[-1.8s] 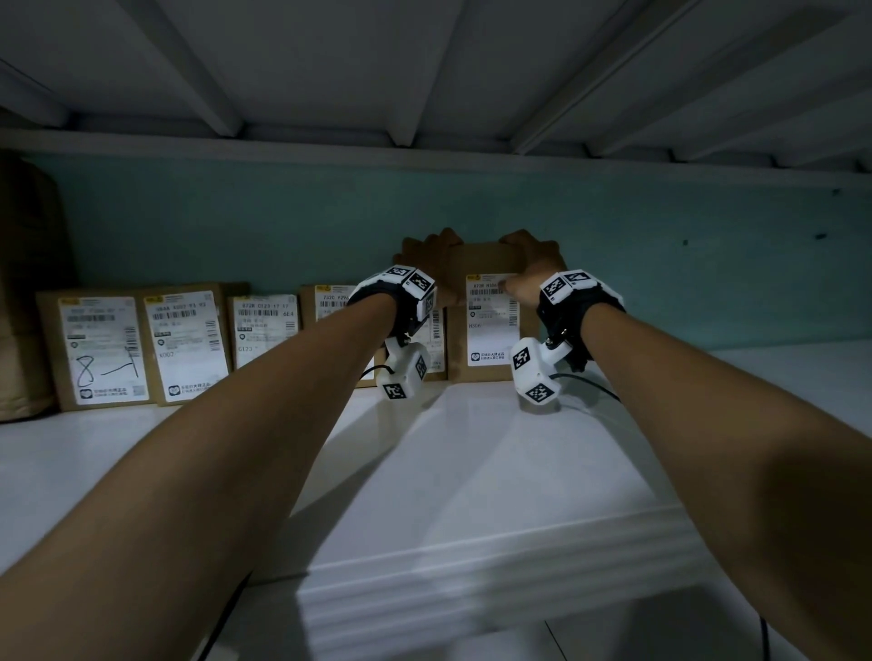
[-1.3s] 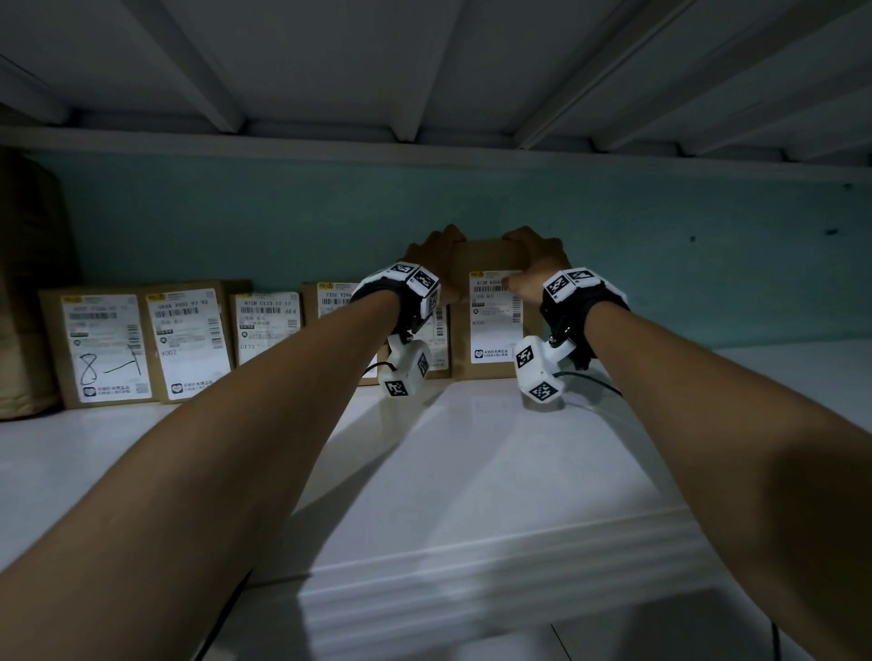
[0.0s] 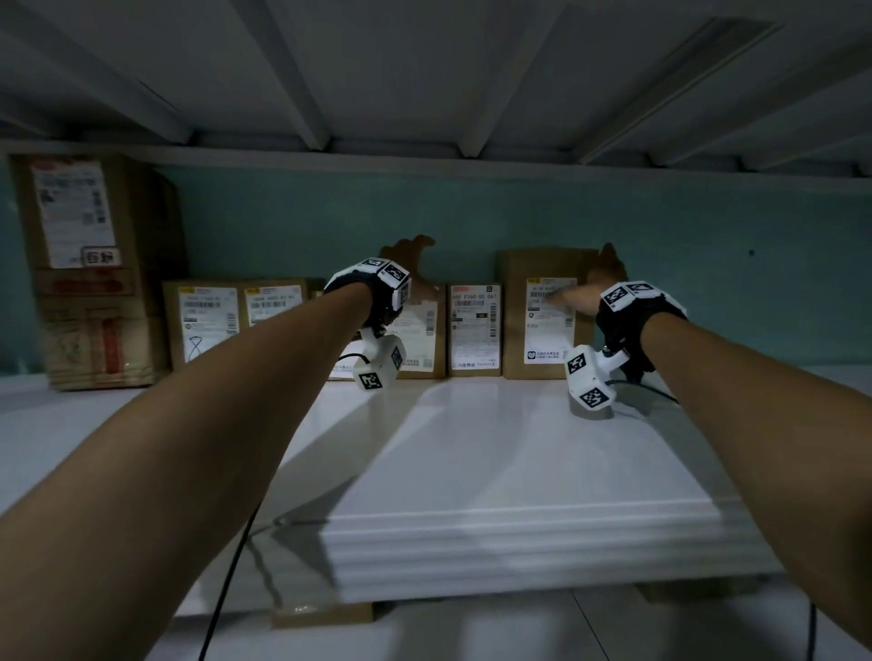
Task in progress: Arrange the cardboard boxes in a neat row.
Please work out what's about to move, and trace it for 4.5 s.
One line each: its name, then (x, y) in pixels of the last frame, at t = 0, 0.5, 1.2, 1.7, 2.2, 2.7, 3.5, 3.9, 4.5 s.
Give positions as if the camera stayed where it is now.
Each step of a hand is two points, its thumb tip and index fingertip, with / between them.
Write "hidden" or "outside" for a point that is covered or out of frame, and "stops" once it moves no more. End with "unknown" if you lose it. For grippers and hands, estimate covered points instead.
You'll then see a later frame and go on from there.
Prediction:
left hand: (434, 294)/(427, 239) (327, 292)/(318, 242) (276, 341)/(285, 278) (255, 350)/(293, 277) (272, 353)/(296, 278) (273, 349)/(297, 282) (275, 351)/(298, 280) (289, 359)/(307, 266) (286, 361)/(307, 276)
right hand: (545, 303)/(610, 245) (453, 274)/(496, 211) (343, 336)/(354, 277) (355, 332)/(344, 288) (351, 333)/(353, 291) (335, 344)/(345, 285) (363, 299)/(389, 232) (487, 272)/(531, 212) (532, 299)/(588, 237)

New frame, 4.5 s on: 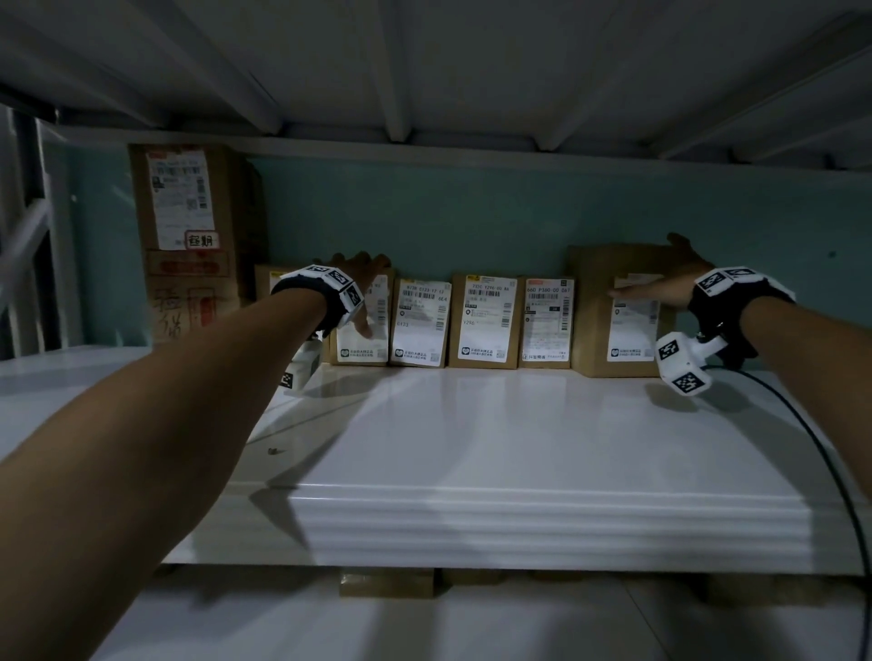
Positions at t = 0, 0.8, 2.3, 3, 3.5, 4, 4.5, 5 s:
left hand: (368, 345)/(386, 265) (372, 341)/(380, 260) (423, 342)/(436, 262) (415, 336)/(430, 279) (442, 326)/(447, 248) (467, 328)/(491, 282) (466, 328)/(492, 266) (461, 328)/(471, 304)
right hand: (610, 295)/(668, 234) (609, 310)/(652, 239) (510, 291)/(523, 228) (502, 306)/(498, 280) (514, 296)/(517, 237) (609, 306)/(614, 244) (603, 311)/(610, 251) (533, 326)/(539, 275)

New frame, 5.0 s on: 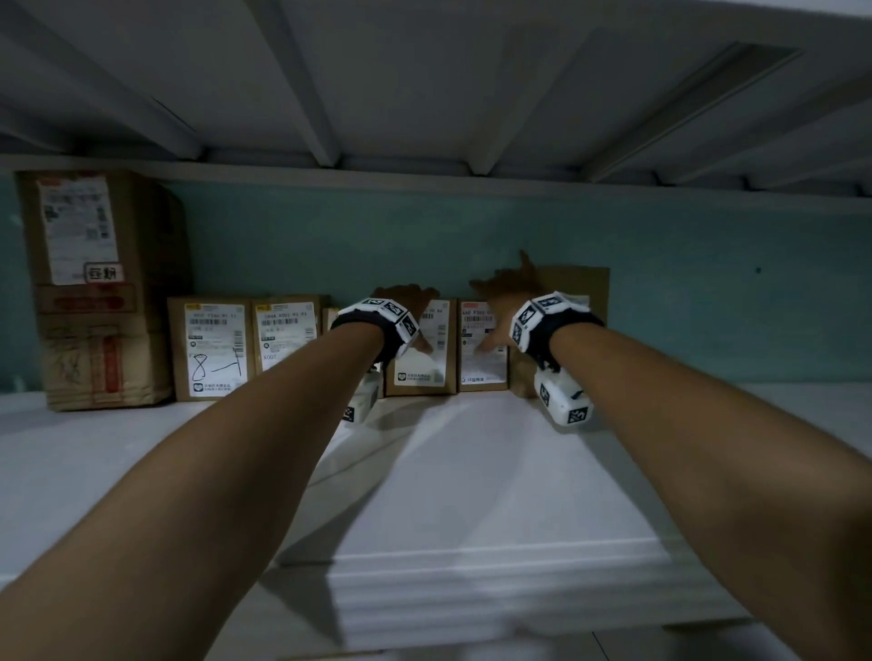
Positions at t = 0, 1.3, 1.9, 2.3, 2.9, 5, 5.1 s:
left hand: (403, 356)/(415, 329) (433, 346)/(409, 293) (287, 371)/(298, 286) (287, 370)/(298, 291) (282, 361)/(300, 296) (83, 287)/(10, 250) (98, 299)/(13, 252)
right hand: (473, 351)/(479, 298) (464, 317)/(444, 266) (353, 333)/(360, 288) (361, 356)/(368, 327) (360, 352)/(369, 326) (232, 334)/(230, 304) (235, 340)/(228, 306)

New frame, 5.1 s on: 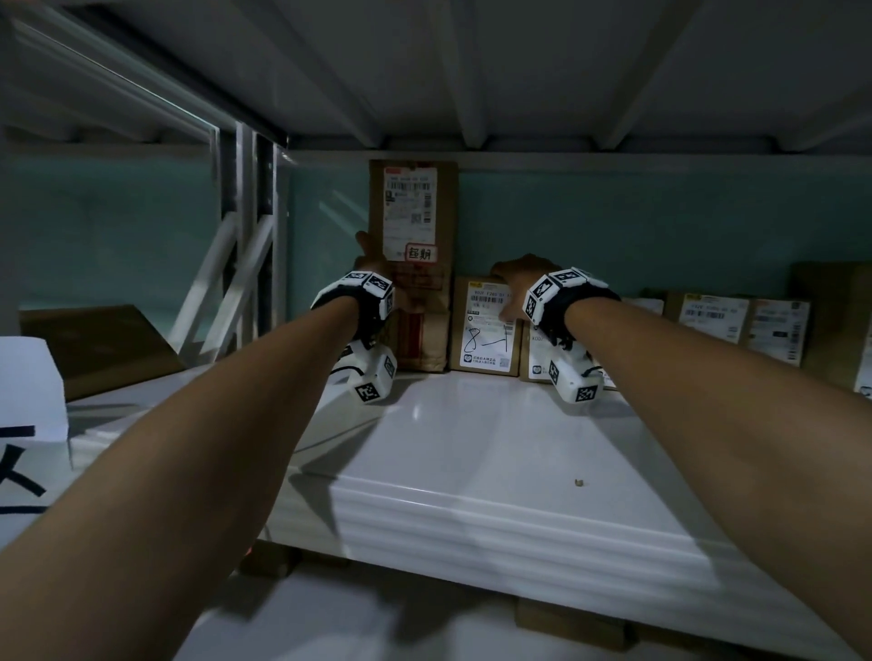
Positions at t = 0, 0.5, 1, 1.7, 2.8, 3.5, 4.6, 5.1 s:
large brown cardboard box with white label: (841, 328) (841, 328) (841, 328) (841, 328) (841, 328) (841, 328) (841, 328) (855, 343)
left hand: (407, 275)/(351, 233) (421, 304)/(354, 231) (411, 258)/(364, 205) (533, 329)/(540, 266) (519, 346)/(543, 286) (645, 351)/(646, 271) (691, 333)/(721, 262) (713, 355)/(725, 294)
right hand: (513, 320)/(501, 288) (506, 319)/(501, 283) (531, 305)/(542, 250) (596, 332)/(592, 284) (593, 335)/(590, 283) (734, 340)/(738, 266) (846, 321)/(843, 240) outside

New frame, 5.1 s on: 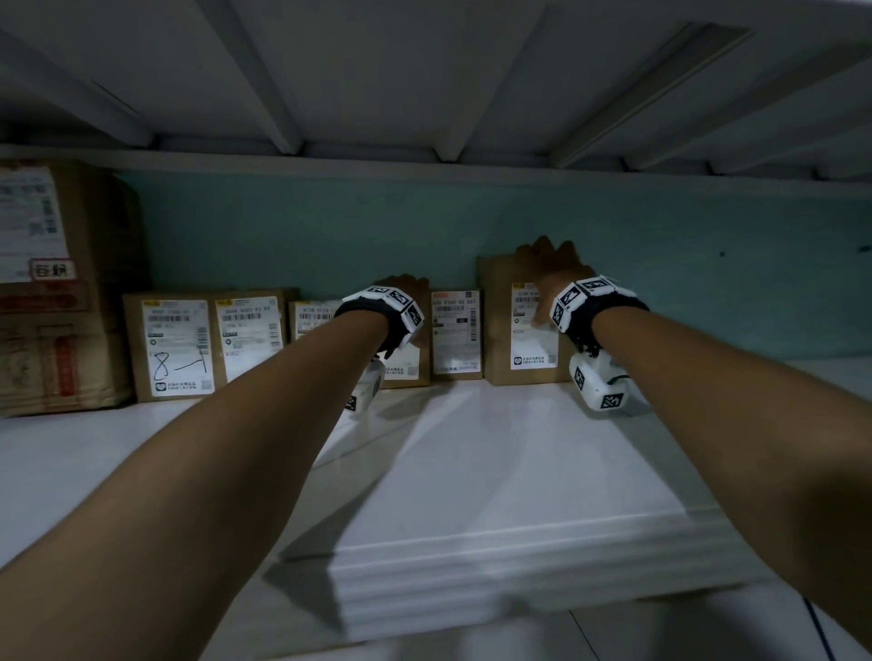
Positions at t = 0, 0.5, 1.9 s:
left hand: (405, 346)/(418, 288) (414, 339)/(420, 293) (443, 329)/(431, 274)
right hand: (542, 328)/(522, 254) (543, 329)/(522, 259) (547, 325)/(547, 266)

